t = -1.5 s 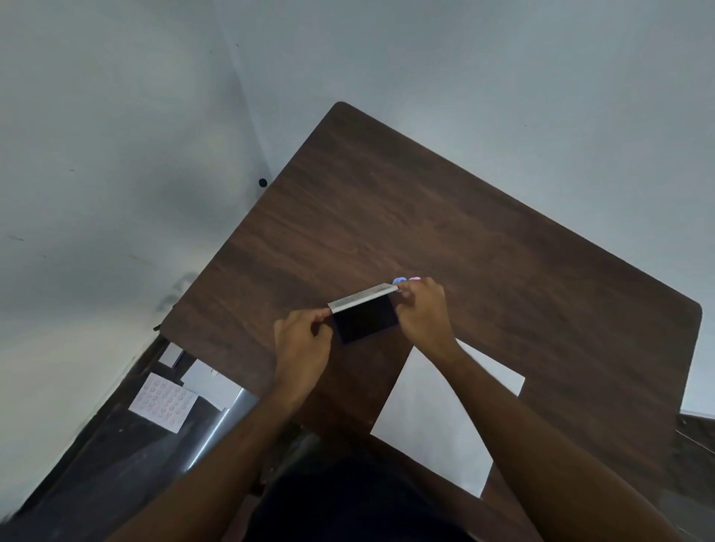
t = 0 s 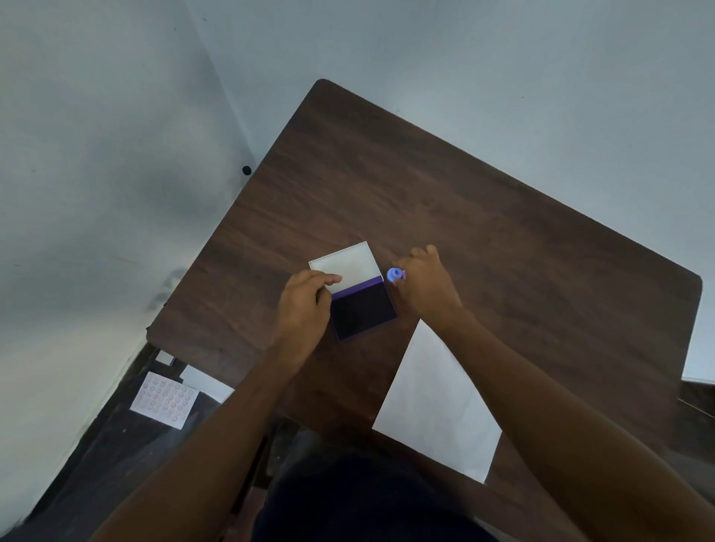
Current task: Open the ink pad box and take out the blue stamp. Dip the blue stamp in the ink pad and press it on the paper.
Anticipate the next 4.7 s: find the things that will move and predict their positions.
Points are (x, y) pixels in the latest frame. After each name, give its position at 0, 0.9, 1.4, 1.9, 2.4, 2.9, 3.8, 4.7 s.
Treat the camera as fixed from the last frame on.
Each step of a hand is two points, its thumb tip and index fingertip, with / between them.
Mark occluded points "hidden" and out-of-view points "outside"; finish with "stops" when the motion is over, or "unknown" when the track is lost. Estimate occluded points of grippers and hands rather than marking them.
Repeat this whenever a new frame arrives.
blue stamp: (395, 275) (409, 275) (414, 285) (413, 285) (392, 293) (379, 293) (388, 289) (388, 296)
round blue stamp cap: hidden (401, 275) (408, 284) (394, 280) (295, 311) (297, 313) hidden (299, 307)
left hand: (322, 288)/(332, 278) (402, 282)/(396, 260) (410, 291)/(408, 273) (397, 287)/(395, 269) (306, 318)/(293, 300) (306, 315)/(296, 301) (376, 307)/(360, 272) (397, 310)/(377, 278)
right hand: (387, 283)/(401, 284) (407, 282)/(409, 266) (419, 285)/(415, 274) (425, 285)/(418, 274) (402, 294)/(394, 282) (388, 292)/(380, 283) (399, 290)/(383, 281) (399, 297)/(377, 289)

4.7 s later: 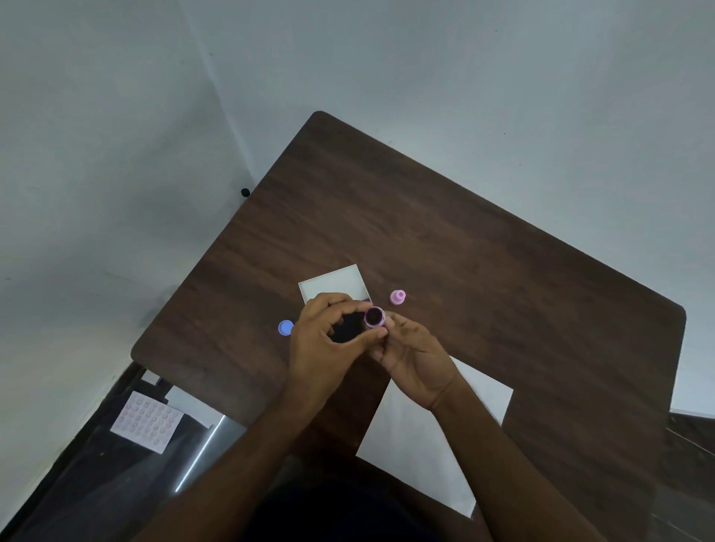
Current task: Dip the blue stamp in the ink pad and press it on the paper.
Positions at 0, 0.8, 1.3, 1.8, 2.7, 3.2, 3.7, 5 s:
blue stamp: (374, 318) (346, 331) (345, 330) (343, 330) (342, 329) (362, 334) (427, 352) (419, 346)
left hand: (382, 333)/(362, 301) (343, 358)/(319, 317) (342, 358)/(319, 316) (341, 358)/(317, 316) (340, 359)/(317, 317) (343, 362)/(321, 315) (392, 405)/(403, 370) (391, 407)/(399, 375)
right hand: (384, 320)/(364, 312) (341, 342)/(347, 326) (343, 343)/(346, 325) (341, 346)/(344, 325) (338, 349)/(344, 321) (361, 339)/(368, 330) (422, 350)/(428, 355) (414, 342)/(421, 350)

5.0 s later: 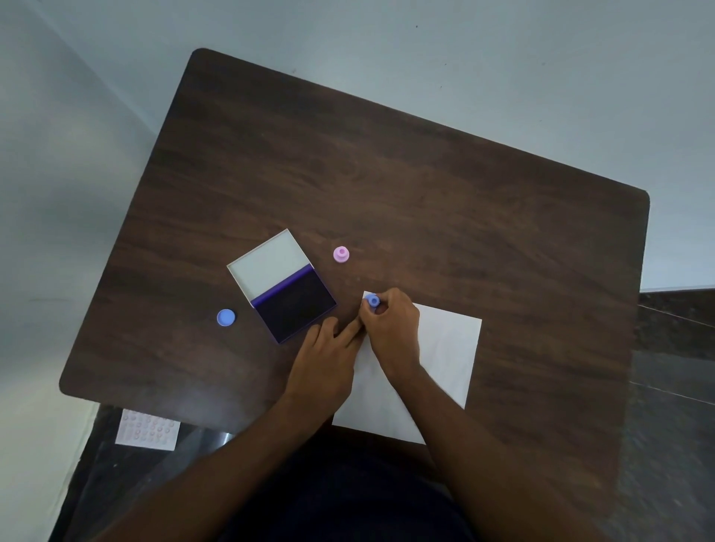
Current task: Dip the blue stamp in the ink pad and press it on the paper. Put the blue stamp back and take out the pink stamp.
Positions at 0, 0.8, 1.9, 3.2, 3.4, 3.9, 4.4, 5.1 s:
blue stamp: (373, 301) (372, 301) (395, 301) (295, 306) (288, 306) (277, 310) (277, 312) (268, 314)
round blue stamp cap: (226, 317) (226, 317) (226, 317) (226, 317) (226, 317) (215, 324) (236, 328) (257, 316)
left hand: (356, 370)/(357, 336) (359, 362)/(359, 331) (366, 354)/(368, 314) (227, 332)/(215, 311) (231, 328)/(210, 308) (222, 320)/(210, 319) (228, 324)/(239, 310) (254, 321)/(256, 299)
right hand: (366, 299)/(376, 304) (364, 299)/(375, 304) (386, 296)/(396, 305) (301, 297)/(296, 305) (292, 299)/(289, 304) (283, 302)/(279, 307) (281, 304)/(278, 307) (266, 319)/(266, 308)

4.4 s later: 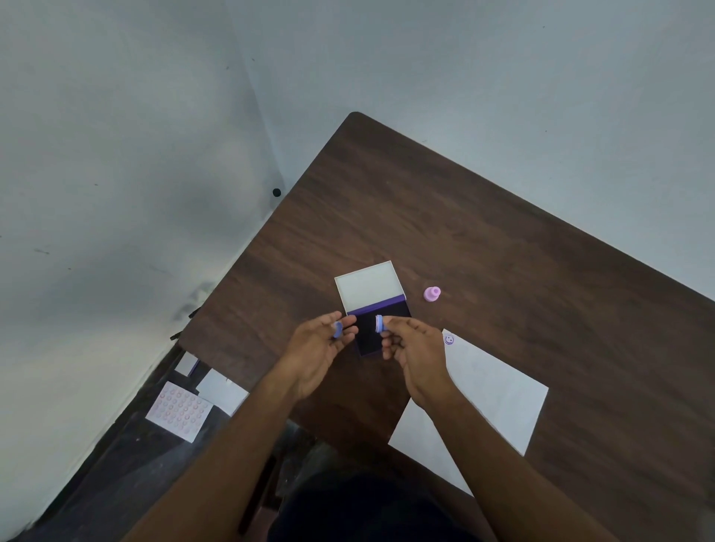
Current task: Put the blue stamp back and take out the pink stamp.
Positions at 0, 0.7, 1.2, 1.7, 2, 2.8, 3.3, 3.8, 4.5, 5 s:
blue stamp: (381, 324) (377, 323) (377, 322) (380, 321) (390, 321) (453, 307) (451, 307) hidden hidden (453, 308)
round blue stamp cap: (337, 330) (368, 322) (368, 321) (369, 321) (381, 320) hidden hidden hidden hidden hidden
pink stamp: (432, 294) (432, 294) (432, 294) (432, 294) (432, 294) (432, 294) (432, 294) (434, 291) (436, 306) (434, 314)
left hand: (337, 323)/(343, 315) (373, 324)/(366, 309) (368, 321)/(371, 309) (366, 321)/(368, 314) (377, 322)/(380, 311) (425, 309)/(421, 298) (426, 309)/(422, 297) (412, 304)/(413, 297) (429, 311)/(420, 285) (431, 320)/(427, 303)
right hand: (387, 318)/(382, 320) (376, 327)/(375, 318) (377, 323)/(372, 317) (379, 320)/(378, 313) (388, 321)/(387, 314) (450, 305)/(451, 314) (445, 304)/(450, 308) (440, 283)/(440, 287) (439, 300)/(433, 298) (434, 312)/(429, 308)

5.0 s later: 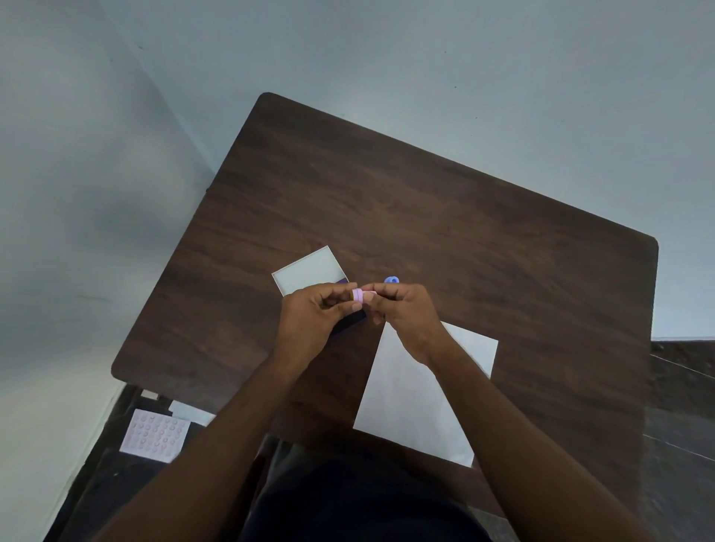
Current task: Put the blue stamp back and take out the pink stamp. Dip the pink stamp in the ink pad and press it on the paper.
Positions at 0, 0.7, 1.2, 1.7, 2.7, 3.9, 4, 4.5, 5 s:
pink stamp: (365, 295) (336, 311) (312, 313) (326, 306) (331, 305) (330, 315) stops
round pink stamp cap: (356, 295) (282, 319) (265, 331) hidden hidden hidden hidden hidden hidden
left hand: (360, 302)/(355, 285) (285, 329)/(280, 313) (267, 339)/(258, 326) (314, 318)/(301, 287) (330, 317)/(313, 292) (323, 347)/(294, 304) stops
right hand: (363, 294)/(359, 290) (339, 305)/(332, 303) (319, 312)/(308, 311) (330, 307)/(311, 306) (334, 305)/(313, 298) (329, 327)/(331, 312) (326, 328)/(330, 310) (324, 326)/(326, 313) (322, 331)/(326, 316)

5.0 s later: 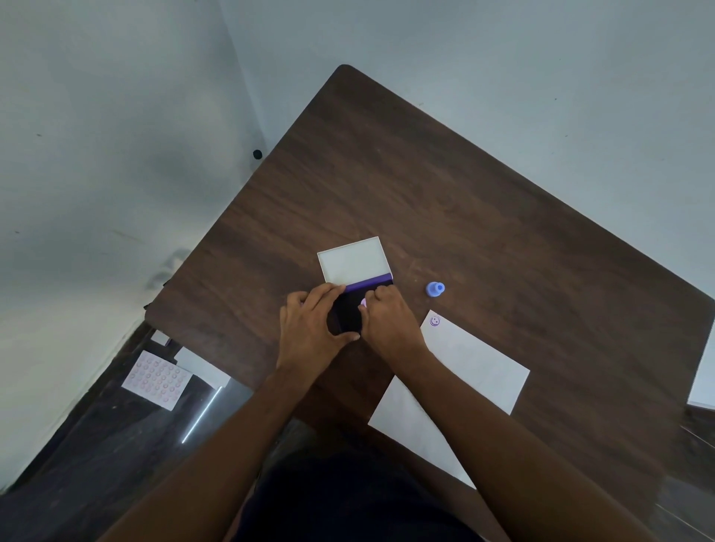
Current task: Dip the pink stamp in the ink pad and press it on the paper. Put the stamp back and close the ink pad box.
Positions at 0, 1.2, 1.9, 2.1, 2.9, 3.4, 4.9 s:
pink stamp: (363, 304) (450, 339) (452, 333) (452, 331) (450, 327) (450, 326) (404, 320)
left hand: (358, 335)/(337, 286) (416, 377)/(424, 341) (415, 369)/(426, 331) (413, 372)/(423, 333) (425, 363)/(424, 339) (420, 367)/(421, 342) (327, 323)/(325, 313)
right hand: (359, 319)/(365, 305) (449, 333)/(451, 344) (447, 329)/(454, 338) (446, 327)/(454, 337) (439, 322)/(451, 329) (439, 322)/(453, 328) (413, 320)/(406, 316)

